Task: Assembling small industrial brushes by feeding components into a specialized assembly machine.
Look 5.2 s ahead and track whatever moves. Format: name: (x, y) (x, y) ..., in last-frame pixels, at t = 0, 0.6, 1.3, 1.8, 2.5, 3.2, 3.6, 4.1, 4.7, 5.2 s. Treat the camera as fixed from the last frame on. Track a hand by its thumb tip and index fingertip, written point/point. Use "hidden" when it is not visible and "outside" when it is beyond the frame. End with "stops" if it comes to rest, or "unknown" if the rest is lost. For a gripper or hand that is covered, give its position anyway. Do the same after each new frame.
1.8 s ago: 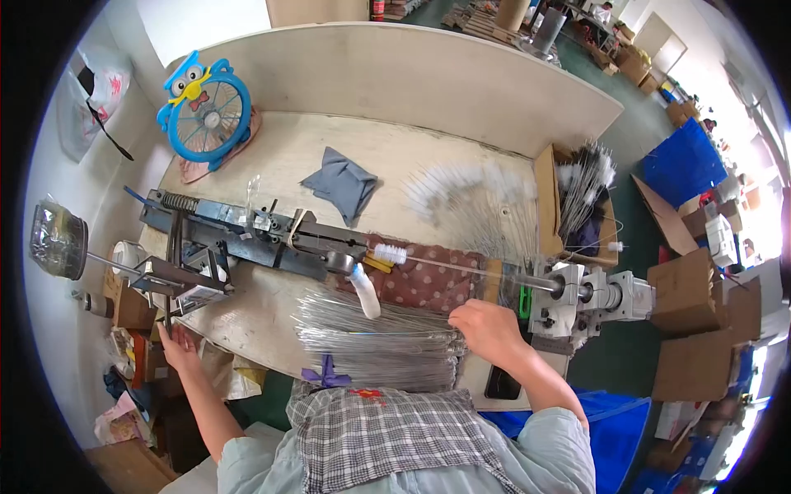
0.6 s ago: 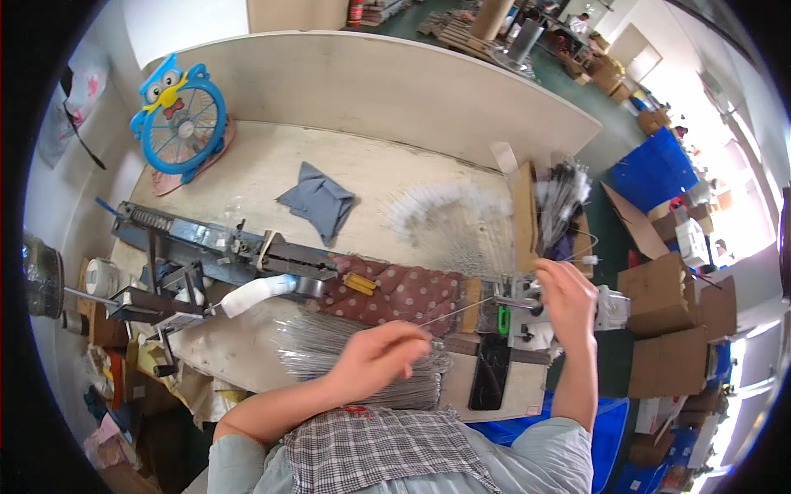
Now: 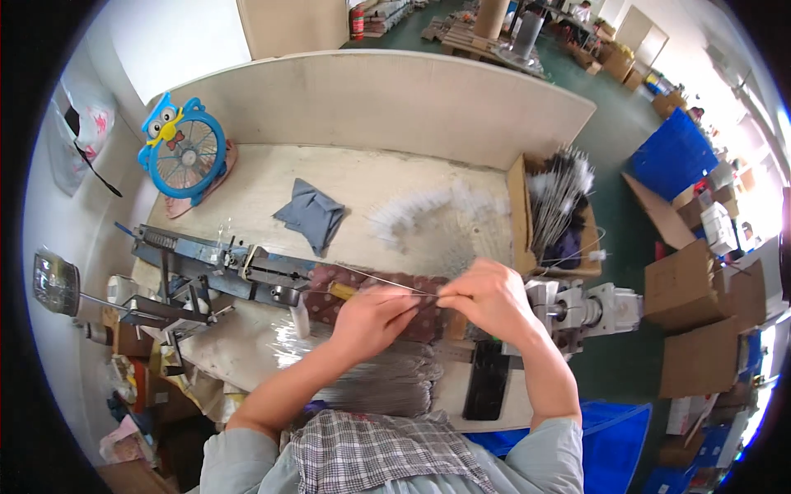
white-wrapped clamp lever: (300, 321) (284, 313) (309, 311) (310, 325) stops
small yellow comb tool: (342, 291) (339, 290) (334, 288) (345, 310) (390, 290) (339, 273) (349, 288) hidden hidden hidden
wire brush stem: (402, 287) (395, 294) (378, 294) stops
white bristle tuft: hidden hidden hidden (210, 319) (367, 298) (322, 285) (317, 288) stops
left hand: (412, 311)/(415, 299) (262, 290)/(303, 313) (333, 320)/(329, 316) (214, 319)/(224, 322) (376, 297)/(385, 298) (331, 286)/(344, 290) (313, 280)/(349, 282) (333, 290)/(339, 283) stops
right hand: (444, 301)/(446, 295) (325, 284)/(326, 280) (350, 303)/(344, 290) (353, 316)/(355, 308) (402, 298)/(404, 283) (349, 279)/(351, 273) (353, 279)/(356, 272) (349, 294)/(344, 277) (351, 297)/(343, 281) (355, 298)/(352, 281)

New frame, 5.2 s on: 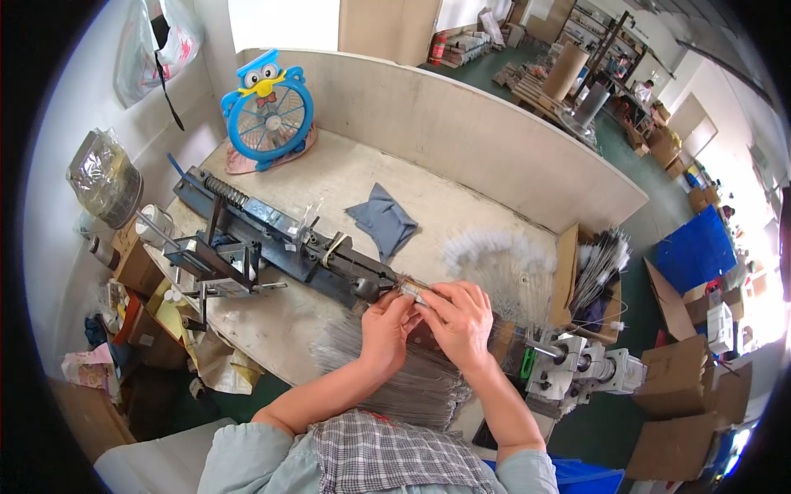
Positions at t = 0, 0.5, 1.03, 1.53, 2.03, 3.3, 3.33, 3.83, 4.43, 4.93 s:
white-wrapped clamp lever: (391, 323) (391, 323) (391, 323) (391, 323) (391, 323) (391, 323) (391, 323) (391, 323) (386, 318) (373, 309)
black crank handle: (194, 325) (194, 325) (194, 325) (186, 302) (196, 324) stops
wire brush stem: (458, 311) (458, 311) (458, 311) (458, 311) (458, 311) (515, 274) (521, 268) hidden hidden hidden
wire brush stem: hidden hidden hidden hidden hidden hidden hidden (462, 313) (475, 317) (502, 331)
white bristle tuft: (413, 294) (415, 291) (433, 295) (433, 295) (433, 295) hidden hidden hidden hidden hidden
left hand: (407, 296)/(409, 289) (393, 289)/(408, 288) (379, 295)/(402, 293) (177, 298)/(189, 302) (294, 314)/(303, 309) (514, 294)/(521, 287) (518, 299)/(527, 290) (381, 341)/(388, 343) (391, 321)/(368, 330) (383, 326)/(374, 321)
right hand: (425, 309)/(429, 294) (427, 309)/(431, 290) (447, 321)/(450, 307) (415, 388)/(422, 386) (419, 388)/(425, 377) (501, 341)/(502, 338) (506, 338)/(507, 336) (427, 305)/(428, 300) (403, 289)/(409, 288) (401, 315)/(402, 304)

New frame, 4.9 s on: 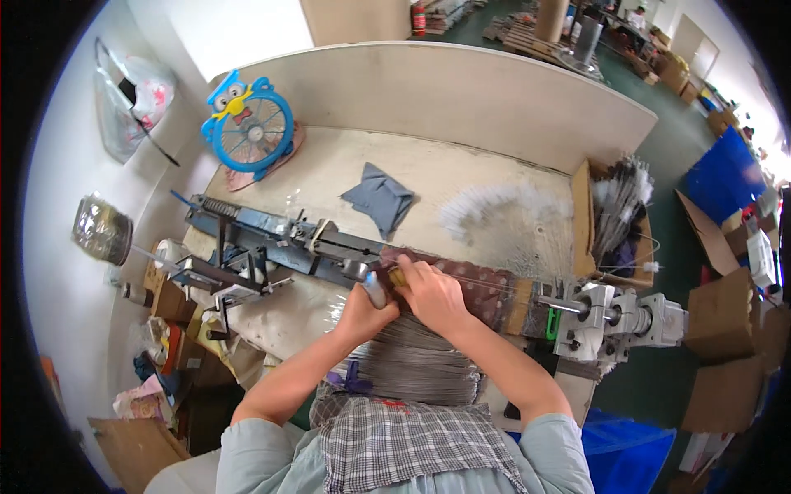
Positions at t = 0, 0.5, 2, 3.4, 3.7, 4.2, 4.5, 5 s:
small yellow comb tool: (397, 277) (408, 292) (420, 269) (412, 256) (407, 258) (408, 256) (408, 262) (408, 274)
white bristle tuft: hidden (268, 288) (390, 260) (384, 261) (388, 265) (386, 264) (386, 261) (405, 268)
left hand: (392, 304)/(383, 301) (273, 289)/(280, 293) (398, 270)/(411, 277) (400, 270)/(405, 267) (395, 270)/(403, 267) (395, 271)/(404, 267) (405, 270)/(406, 262) (368, 267)/(401, 263)
right hand: (404, 291)/(402, 279) (417, 299)/(417, 289) (420, 262)/(421, 256) (423, 280)/(415, 261) (418, 279)/(415, 258) (419, 278)/(414, 260) (424, 279)/(418, 262) (433, 286)/(438, 271)

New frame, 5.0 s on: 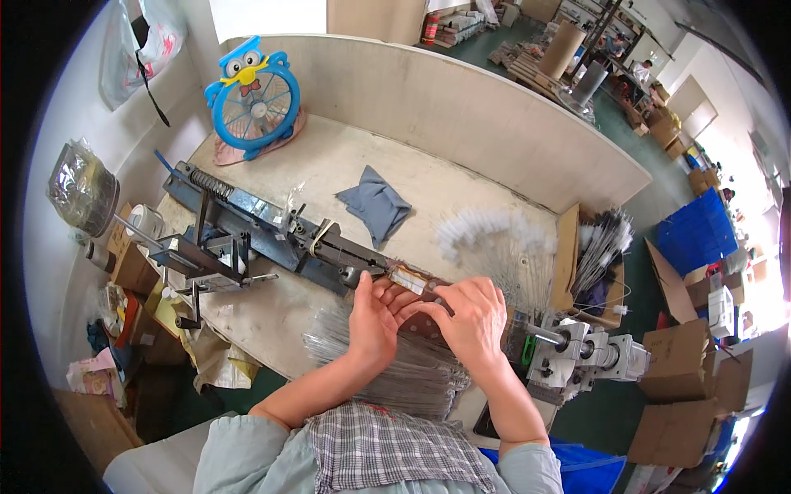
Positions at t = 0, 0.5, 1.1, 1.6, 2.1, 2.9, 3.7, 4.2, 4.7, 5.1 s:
white-wrapped clamp lever: hidden (400, 305) (400, 305) (390, 309) (335, 282) (335, 282) (330, 284) (383, 310) (372, 307) (372, 307)
small yellow comb tool: (404, 286) (403, 297) (403, 297) (403, 297) (403, 297) (403, 297) (403, 297) (403, 297) (404, 302) (401, 314)
black crank handle: (188, 322) (188, 322) (174, 303) (185, 322) stops
wire brush stem: hidden hidden hidden hidden (532, 288) (479, 296) (467, 304) (507, 317) stops
left hand: (367, 275)/(400, 275) (380, 296)/(395, 293) (166, 296)/(179, 299) (396, 310)/(396, 305) (400, 322)/(419, 340) (431, 321)/(440, 308) (328, 279)/(354, 297) (388, 304)/(381, 307) (331, 293)/(326, 286) (247, 280)/(254, 285)
right hand: (432, 303)/(440, 289) (455, 326)/(458, 316) (467, 364)/(468, 360) (476, 368)/(469, 358) (569, 325)/(568, 313) (514, 304)/(514, 298) (390, 276)/(394, 275) (422, 284)/(422, 273) (404, 311)/(408, 301) (410, 318)/(412, 309)

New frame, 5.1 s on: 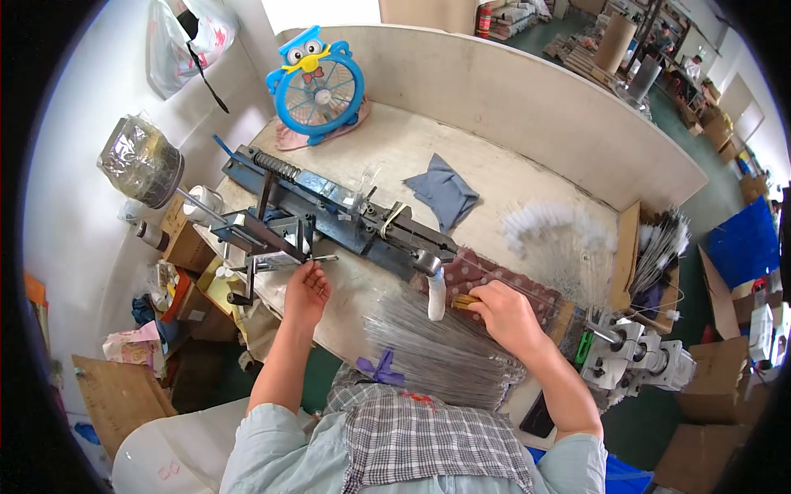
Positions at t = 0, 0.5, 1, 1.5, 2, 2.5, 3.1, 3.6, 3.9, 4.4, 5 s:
small yellow comb tool: (465, 301) (513, 282) (489, 254) (478, 272) hidden hidden (478, 258) hidden hidden hidden (468, 286)
white bristle tuft: (311, 259) (499, 284) (471, 259) (469, 265) (467, 260) (467, 264) (478, 267) (478, 266) (479, 266) stops
left hand: (309, 261)/(315, 266) (492, 292)/(498, 295) (463, 266)/(469, 272) (448, 256)/(475, 270) (461, 268)/(466, 265) (462, 270)/(464, 264) (469, 271)/(475, 265) (460, 266)/(471, 265) (451, 264)/(470, 265) (433, 260)/(469, 264) (384, 286)/(390, 279)
right hand: (473, 307)/(476, 298) (524, 291)/(526, 281) (503, 265)/(508, 260) (486, 270)/(489, 264) (480, 277)/(482, 263) (480, 280)/(480, 263) (493, 286)/(496, 270) (482, 283)/(486, 260) (476, 275)/(488, 251) (498, 294)/(508, 283) (501, 356)/(506, 352)

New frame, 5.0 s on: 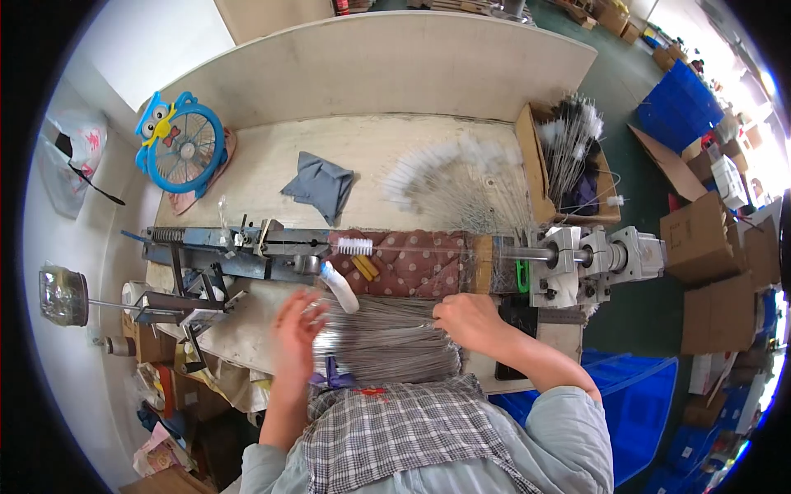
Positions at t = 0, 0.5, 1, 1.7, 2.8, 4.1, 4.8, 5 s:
white-wrapped clamp lever: (339, 288) (339, 288) (350, 292) (271, 286) (258, 282) (328, 291) stops
small yellow comb tool: (365, 266) (365, 266) (365, 266) (365, 266) (365, 266) (367, 287) (411, 251) (406, 265)
wire brush stem: hidden hidden hidden (443, 191) (410, 253) (372, 260) stops
white bristle tuft: (355, 246) (355, 246) (355, 246) (378, 259) hidden hidden hidden hidden
white bristle tuft: hidden hidden hidden hidden hidden (235, 305) (397, 253) (384, 243)
left hand: (291, 303)/(299, 292) (183, 354)/(193, 349) (353, 286)/(356, 282) (447, 277)/(449, 269) (276, 279)/(304, 300) (235, 309)/(245, 309) (391, 257)/(403, 260) (383, 255)/(393, 255)
right hand: (434, 320)/(439, 314) (447, 313)/(455, 309) (468, 314)/(459, 305) (508, 227)/(503, 216) (337, 253)/(339, 247) (379, 289)/(379, 278) (424, 254)/(422, 241) (422, 262)/(422, 248)

